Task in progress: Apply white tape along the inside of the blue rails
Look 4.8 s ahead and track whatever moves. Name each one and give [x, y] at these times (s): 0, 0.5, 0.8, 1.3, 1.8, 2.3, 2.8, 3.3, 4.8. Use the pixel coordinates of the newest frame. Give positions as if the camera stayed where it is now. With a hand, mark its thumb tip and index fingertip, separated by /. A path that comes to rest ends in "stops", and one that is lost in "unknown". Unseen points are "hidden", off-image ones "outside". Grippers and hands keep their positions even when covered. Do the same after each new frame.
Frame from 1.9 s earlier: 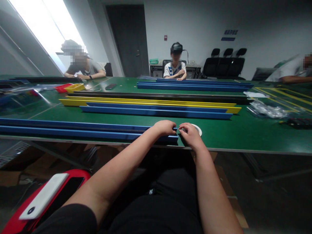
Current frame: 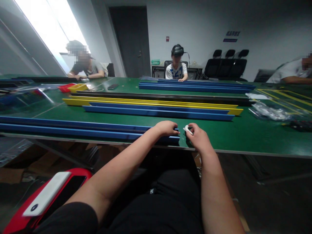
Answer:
white tape roll: [191, 131] [191, 125] [192, 128] [193, 128] [193, 127] [193, 127] [193, 126] [188, 125] [185, 125]
left hand: [180, 134]/[176, 131] [180, 134]/[175, 131] [180, 134]/[175, 131] [179, 134]/[176, 131] [181, 133]/[176, 131] [181, 133]/[176, 131] [181, 133]/[176, 131] [184, 128]/[178, 125] [179, 123]/[179, 124]
right hand: [187, 131]/[188, 126] [194, 126]/[193, 120] [192, 126]/[193, 124] [188, 129]/[188, 127] [189, 130]/[188, 126] [189, 130]/[189, 127] [188, 131]/[188, 130] [193, 127]/[189, 126] [194, 126]/[193, 124]

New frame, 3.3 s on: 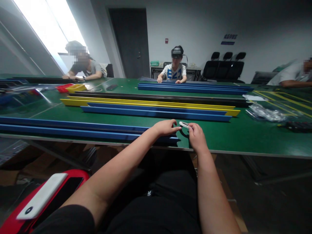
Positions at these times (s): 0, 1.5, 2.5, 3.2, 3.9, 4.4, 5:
left hand: [182, 129]/[177, 126] [178, 124]/[177, 124] [177, 123]/[176, 125] [177, 124]/[175, 125] [176, 124]/[174, 125] stops

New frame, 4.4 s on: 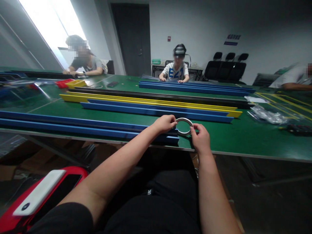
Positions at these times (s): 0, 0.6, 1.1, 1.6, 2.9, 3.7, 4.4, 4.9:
white tape roll: [184, 126] [183, 126] [182, 126] [181, 125] [183, 123] [186, 120] [183, 123] [183, 123]
right hand: [192, 127]/[191, 126] [191, 128]/[189, 128] [189, 128]/[188, 128] [185, 129]/[186, 133] [188, 128]/[188, 132] [189, 126]/[189, 128] [187, 127]/[187, 132] [187, 128]/[187, 131]

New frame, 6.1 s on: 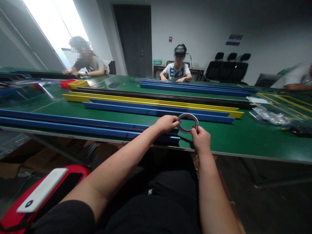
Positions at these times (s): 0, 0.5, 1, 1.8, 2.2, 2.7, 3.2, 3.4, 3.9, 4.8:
left hand: [180, 122]/[178, 125] [179, 121]/[178, 123] [180, 120]/[178, 122] [182, 120]/[181, 114] [184, 123]/[184, 119] [183, 122]/[181, 121] [182, 122]/[179, 122] [182, 121]/[179, 122] [181, 120]/[180, 120] [181, 122]/[181, 115]
right hand: [192, 127]/[192, 133] [189, 129]/[192, 135] [193, 127]/[192, 125] [193, 127]/[195, 117] [194, 126]/[194, 122] [193, 126]/[193, 124] [194, 127]/[193, 124] [194, 127]/[194, 125] [194, 126]/[193, 123] [190, 127]/[190, 127]

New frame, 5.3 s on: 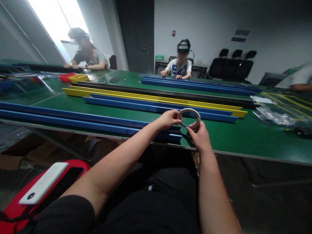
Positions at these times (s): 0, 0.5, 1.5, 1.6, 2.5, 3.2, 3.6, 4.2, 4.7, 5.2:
left hand: [183, 123]/[182, 119] [183, 123]/[182, 119] [182, 121]/[182, 117] [183, 121]/[183, 115] [182, 120]/[183, 114] [181, 118]/[181, 116] stops
right hand: [188, 127]/[192, 126] [189, 128]/[194, 127] [188, 125]/[192, 123] [189, 125]/[193, 121] [195, 123]/[195, 121] stops

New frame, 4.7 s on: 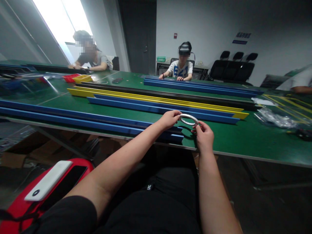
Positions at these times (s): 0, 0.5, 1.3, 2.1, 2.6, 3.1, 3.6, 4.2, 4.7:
white tape roll: [189, 120] [188, 120] [188, 121] [183, 121] [180, 123] [177, 125] stops
left hand: [180, 117]/[183, 117] [182, 117]/[183, 116] [183, 118]/[183, 117] [182, 115]/[183, 115] [179, 132]/[179, 131] [156, 125]/[152, 126] [150, 122]/[154, 123] [148, 119]/[153, 122] [147, 119]/[152, 115]
right hand: [196, 124]/[196, 121] [196, 124]/[196, 122] [194, 125]/[194, 123] [189, 126]/[188, 125] [187, 128]/[186, 126] [186, 130]/[183, 126] stops

